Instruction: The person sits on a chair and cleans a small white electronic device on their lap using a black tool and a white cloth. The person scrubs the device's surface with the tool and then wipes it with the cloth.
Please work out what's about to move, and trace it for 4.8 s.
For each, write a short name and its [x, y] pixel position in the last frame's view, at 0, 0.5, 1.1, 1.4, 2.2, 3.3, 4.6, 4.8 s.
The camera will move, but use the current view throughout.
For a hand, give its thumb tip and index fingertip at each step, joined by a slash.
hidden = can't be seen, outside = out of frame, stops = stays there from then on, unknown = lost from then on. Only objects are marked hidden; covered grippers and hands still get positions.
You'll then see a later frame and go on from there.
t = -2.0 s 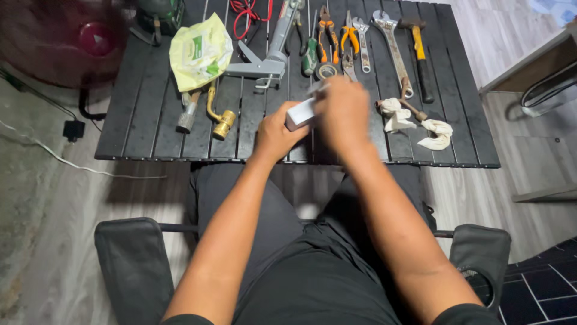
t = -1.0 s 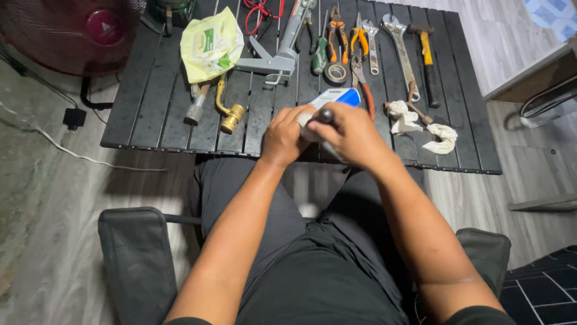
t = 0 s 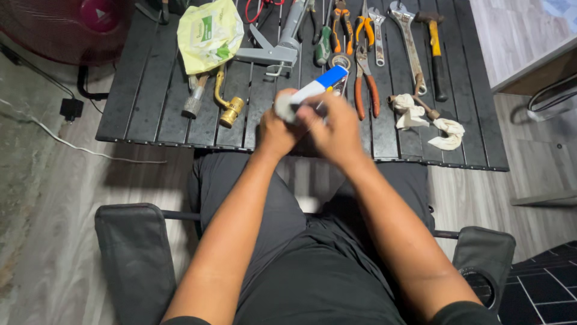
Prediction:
white and blue analog multimeter: [316, 90] [315, 103] [319, 104] [328, 106] [326, 120] [323, 122] [328, 112] [337, 91]
black-handled brush with white bristles: [303, 108] [348, 68] [325, 106] [328, 125] [342, 87] [327, 87] [358, 79] [319, 108]
left hand: [310, 116]/[295, 95] [315, 121]/[300, 96] [302, 119]/[307, 103] [307, 128]/[318, 106] [311, 127]/[315, 106] [307, 126]/[311, 94] [325, 127]/[316, 103] [327, 125]/[311, 95]
right hand: [303, 113]/[309, 103] [340, 65]/[351, 69] [323, 107]/[332, 101] [329, 128]/[334, 121] [336, 92]/[345, 88] [322, 93]/[329, 87] [347, 84]/[352, 83] [317, 118]/[322, 107]

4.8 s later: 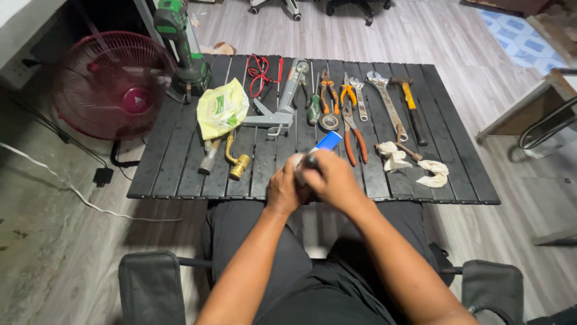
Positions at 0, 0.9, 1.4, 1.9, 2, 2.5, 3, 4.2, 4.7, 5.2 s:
white and blue analog multimeter: [322, 149] [308, 162] [309, 157] [310, 164] stops
black-handled brush with white bristles: [307, 163] [318, 149] [304, 171] [328, 137] [324, 141] [328, 146] [335, 138] [349, 151] [340, 148] [350, 158]
left hand: [317, 177]/[301, 153] [312, 192]/[286, 148] [311, 191]/[285, 149] stops
right hand: [306, 171]/[310, 162] [313, 149]/[318, 144] [304, 177]/[304, 172] [325, 139]/[330, 136] [319, 146]/[323, 144] [319, 153]/[326, 151] [330, 140]/[338, 139] [341, 152]/[350, 150] [336, 155]/[344, 149] [344, 159]/[347, 157]

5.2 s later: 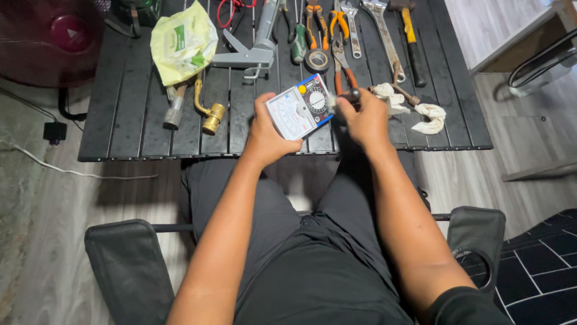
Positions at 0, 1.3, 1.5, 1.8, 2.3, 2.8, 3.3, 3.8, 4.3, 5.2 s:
white and blue analog multimeter: [300, 108] [303, 110] [302, 109] [301, 114] [302, 115] [306, 112] [301, 122] [296, 107] [304, 111] [291, 110]
black-handled brush with white bristles: [346, 98] [325, 93] [330, 83] [314, 74] [312, 81] [347, 88] [328, 95] [334, 117] [332, 83] [284, 118]
left hand: [299, 139]/[271, 95] [304, 136]/[279, 100] [303, 138]/[278, 101] [304, 143]/[289, 98] [306, 143]/[287, 97] [304, 145]/[288, 98] [311, 151]/[308, 99] [313, 133]/[306, 80] [319, 138]/[313, 83] [281, 142]/[263, 89]
right hand: [339, 100]/[343, 97] [317, 102]/[329, 99] [321, 87]/[335, 73] [312, 79]/[314, 76] [306, 88]/[320, 84] [336, 90]/[348, 89] [319, 98]/[322, 92] [330, 117]/[327, 114] [326, 86]/[329, 77] [280, 123]/[283, 114]

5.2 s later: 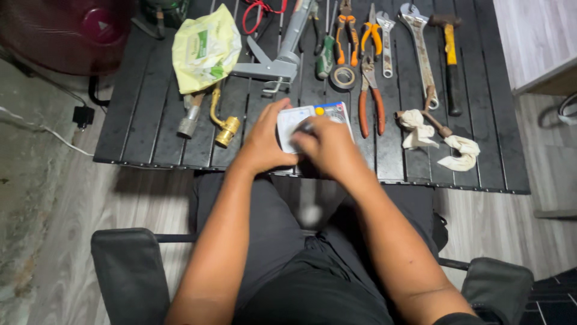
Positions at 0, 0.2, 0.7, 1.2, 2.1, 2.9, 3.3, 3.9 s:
white and blue analog multimeter: [313, 125] [304, 129] [302, 133] [308, 129] [311, 130] [312, 131] [315, 131] [312, 126]
black-handled brush with white bristles: [304, 134] [306, 101] [299, 116] [305, 133] [296, 117] [328, 111] [337, 115] [328, 121]
left hand: [298, 157]/[285, 99] [298, 161]/[280, 98] [297, 162]/[282, 99] [296, 161]/[296, 115] [301, 159]/[281, 96] [302, 159]/[289, 101] stops
right hand: [298, 139]/[303, 129] [300, 104]/[308, 99] [291, 126]/[298, 118] [301, 146]/[305, 132] [293, 123]/[303, 116] [332, 120]/[328, 114] [341, 124]/[326, 118] [323, 134]/[329, 115]

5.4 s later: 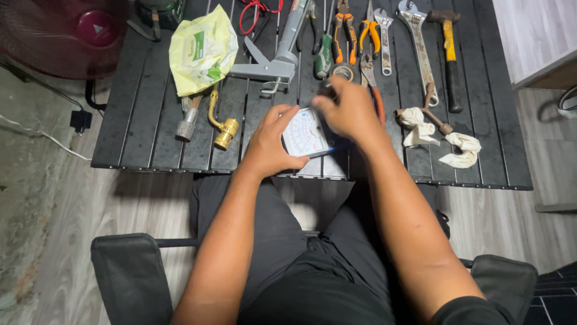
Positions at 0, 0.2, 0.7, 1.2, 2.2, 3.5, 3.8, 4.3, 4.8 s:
white and blue analog multimeter: [315, 131] [313, 130] [311, 124] [316, 125] [326, 115] [305, 110] [306, 112] stops
black-handled brush with white bristles: [325, 94] [326, 90] [330, 116] [362, 116] [309, 136] [304, 121] [297, 142] [354, 97] [367, 98]
left hand: [304, 160]/[297, 108] [303, 159]/[295, 108] [303, 156]/[293, 107] [303, 156]/[294, 108] [311, 137]/[295, 120] [280, 120]/[278, 101] [283, 119]/[276, 102] [301, 134]/[281, 102] [299, 141]/[282, 120]
right hand: [315, 102]/[328, 89] [318, 94]/[333, 87] [322, 129]/[332, 109] [354, 117]/[367, 113] [313, 144]/[313, 130] [304, 124]/[305, 120] [294, 147]/[297, 139] [343, 94]/[350, 93] [357, 92]/[365, 91]

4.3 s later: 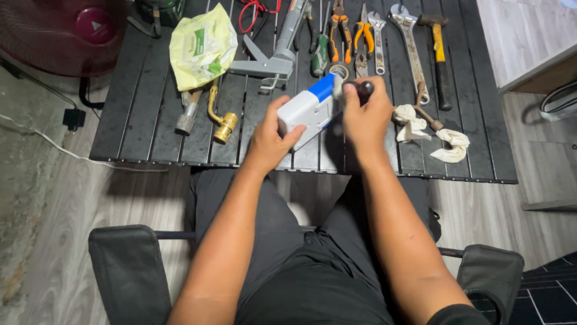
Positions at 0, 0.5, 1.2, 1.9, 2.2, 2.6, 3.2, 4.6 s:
white and blue analog multimeter: [309, 111] [308, 108] [313, 113] [310, 108] [307, 113] [307, 119] [301, 108] [294, 129]
black-handled brush with white bristles: [353, 88] [365, 91] [365, 86] [364, 118] [366, 133] stops
crumpled white cloth: [452, 145] [452, 145] [452, 145] [452, 145] [452, 145] [452, 143] [280, 151] [287, 130]
left hand: [301, 128]/[282, 97] [299, 135]/[284, 113] [298, 140]/[293, 110] [299, 136]/[299, 106] [294, 134]/[312, 110] [303, 149]/[312, 116] [289, 118]/[287, 112] [281, 149]/[263, 102]
right hand: [343, 88]/[349, 88] [355, 87]/[363, 86] [351, 87]/[366, 81] [358, 118]/[371, 106] [423, 109]/[434, 104] [459, 144]/[469, 139] [299, 127]/[303, 133] [285, 160]/[286, 133]

